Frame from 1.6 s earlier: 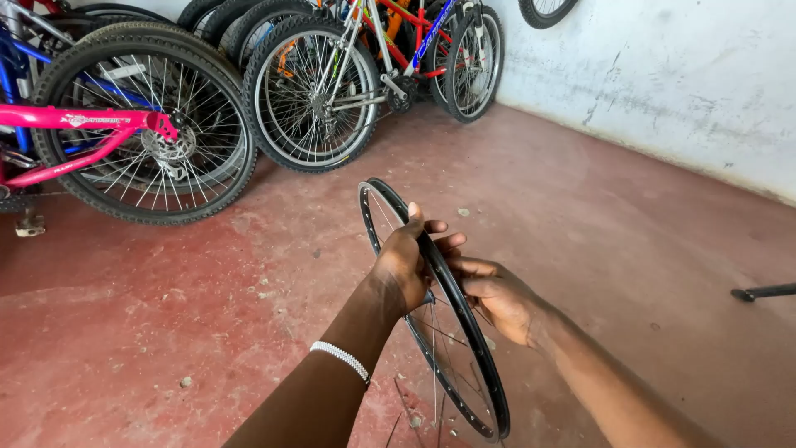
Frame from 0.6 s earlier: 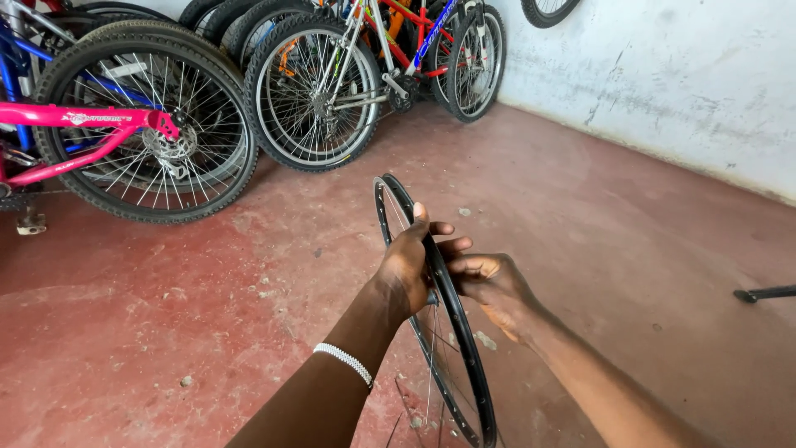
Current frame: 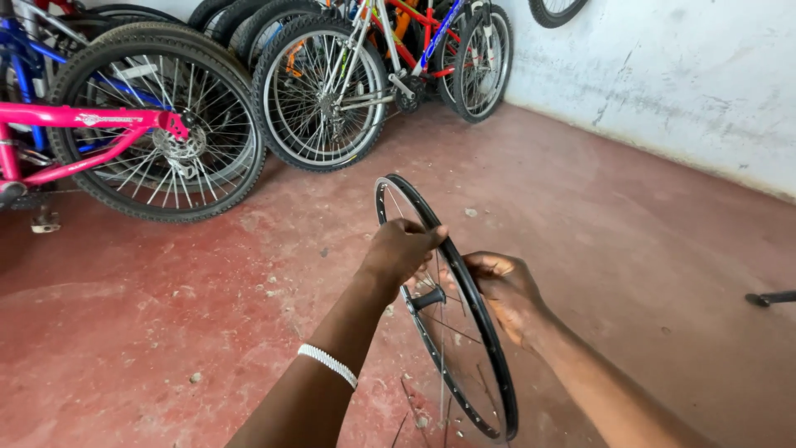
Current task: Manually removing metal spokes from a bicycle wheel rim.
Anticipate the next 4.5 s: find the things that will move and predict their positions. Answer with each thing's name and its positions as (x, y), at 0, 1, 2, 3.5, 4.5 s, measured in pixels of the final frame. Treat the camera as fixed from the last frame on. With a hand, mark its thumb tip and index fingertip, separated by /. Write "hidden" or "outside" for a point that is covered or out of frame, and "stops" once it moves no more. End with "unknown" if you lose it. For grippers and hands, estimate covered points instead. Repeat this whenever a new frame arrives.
black and silver spoked bicycle wheel rim: (444, 305) (441, 298) (460, 298) (462, 298) (475, 289)
left hand: (444, 230)/(425, 236) (438, 236)/(435, 242) (459, 241)/(447, 266) (473, 260)/(474, 250) (470, 244)/(469, 249)
right hand: (459, 286)/(453, 270) (455, 283)/(450, 268) (452, 280)/(457, 267) (481, 262)/(485, 255) (486, 249)/(487, 249)

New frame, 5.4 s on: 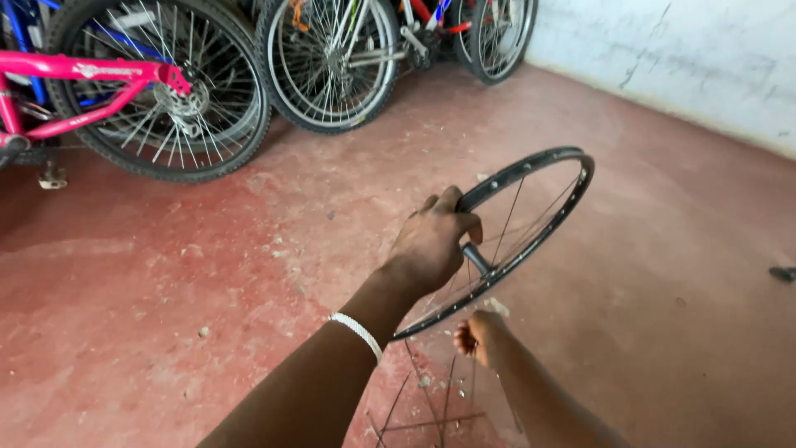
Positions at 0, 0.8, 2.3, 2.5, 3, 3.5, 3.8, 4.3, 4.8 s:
black and silver spoked bicycle wheel rim: (483, 251) (452, 270) (433, 298) (431, 292) (435, 264) (433, 266) (435, 263) (437, 271) (424, 294)
thin metal spoke: (473, 380) hidden hidden hidden (448, 418) stops
left hand: (451, 236)/(472, 246) (469, 236)/(461, 223) (435, 211)/(444, 211) (434, 212)/(439, 212) (447, 201)/(445, 204) (445, 202)/(443, 200) (446, 194)/(442, 193) (462, 172)/(466, 175) (455, 174)/(456, 171)
right hand: (471, 318)/(462, 322) (510, 246)/(496, 259) (468, 220)/(464, 198) (470, 217)/(467, 191) (467, 214)/(470, 189) (469, 209)/(473, 185) (470, 202)/(474, 179) (499, 179)/(532, 187) (491, 173)/(533, 201)

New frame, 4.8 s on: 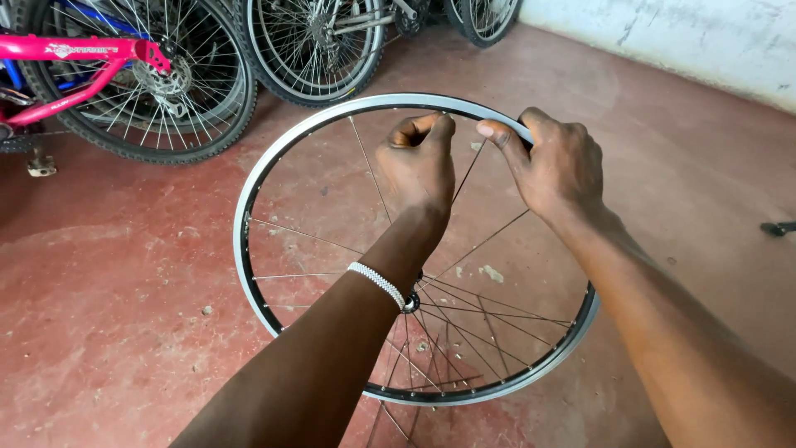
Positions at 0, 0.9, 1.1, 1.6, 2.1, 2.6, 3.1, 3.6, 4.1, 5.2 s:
black and silver spoked bicycle wheel rim: (419, 255) (444, 242) (440, 241) (442, 239) (445, 240) (434, 236) stops
left hand: (447, 127)/(448, 124) (443, 136)/(447, 135) (445, 140)/(445, 140) (439, 141)/(429, 150) (444, 146)/(452, 146) (436, 146)/(438, 147) stops
right hand: (485, 123)/(531, 152) (481, 140)/(530, 166) (478, 142)/(528, 169) (465, 149)/(511, 173) (473, 154)/(509, 173) (470, 150)/(494, 153) (474, 147)/(497, 148) stops

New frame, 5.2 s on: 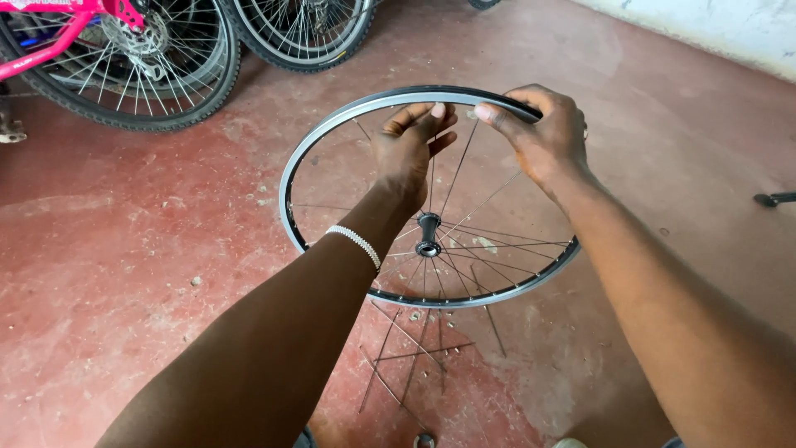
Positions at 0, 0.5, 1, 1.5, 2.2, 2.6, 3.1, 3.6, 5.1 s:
black and silver spoked bicycle wheel rim: (430, 207) (430, 205) (430, 206) (430, 206) (434, 207) (436, 209) (437, 211) (447, 216) (461, 218)
left hand: (442, 108)/(440, 108) (441, 108)/(439, 110) (447, 110)/(447, 109) (440, 109)/(447, 109) (465, 126)/(457, 121) (425, 95)/(437, 119) (427, 84)/(436, 105) (448, 95)/(452, 106) (500, 105)/(508, 118)
right hand: (480, 116)/(500, 109) (481, 115)/(500, 107) (482, 116)/(500, 110) (480, 114)/(500, 108) (491, 110)/(511, 113) (490, 114)/(511, 114) (500, 110)/(511, 111) (479, 108)/(460, 98) (536, 108)/(554, 97)

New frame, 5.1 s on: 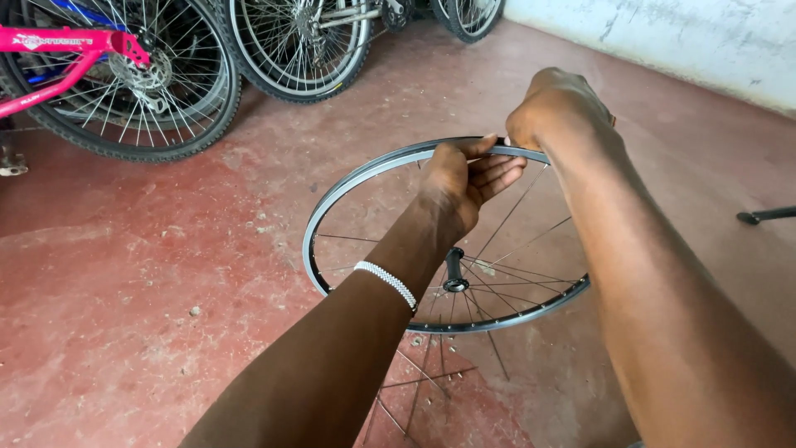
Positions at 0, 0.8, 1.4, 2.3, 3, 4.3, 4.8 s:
black and silver spoked bicycle wheel rim: (455, 241) (459, 241) (461, 244) (467, 242) (445, 242) (422, 237) (423, 236)
left hand: (489, 135)/(497, 146) (491, 144)/(508, 150) (483, 144)/(500, 143) (487, 145)/(504, 148) (446, 134)/(455, 142) (453, 157)/(452, 157) (447, 153)/(447, 156)
right hand: (523, 136)/(539, 126) (514, 143)/(535, 132) (539, 149)/(512, 143) (539, 154)/(560, 160) (528, 130)/(542, 133) (454, 140)/(460, 148) (449, 139)/(456, 151)

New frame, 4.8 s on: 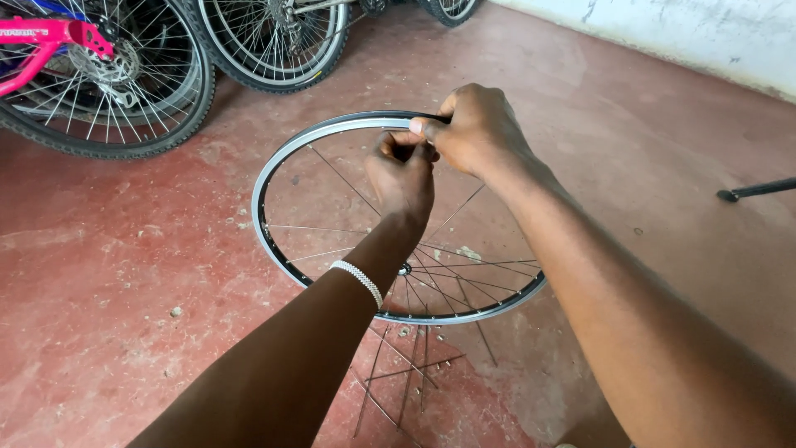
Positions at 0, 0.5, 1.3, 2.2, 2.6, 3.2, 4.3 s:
left hand: (426, 140)/(425, 142) (430, 143)/(440, 155) (425, 135)/(437, 136) (423, 134)/(410, 137) (422, 142)/(424, 142) (418, 142)/(412, 141) (421, 135)/(422, 145)
right hand: (426, 125)/(434, 137) (424, 126)/(441, 137) (422, 120)/(440, 122) (416, 127)/(436, 118) (419, 124)/(437, 118) (417, 129)/(428, 120) (421, 124)/(437, 119)

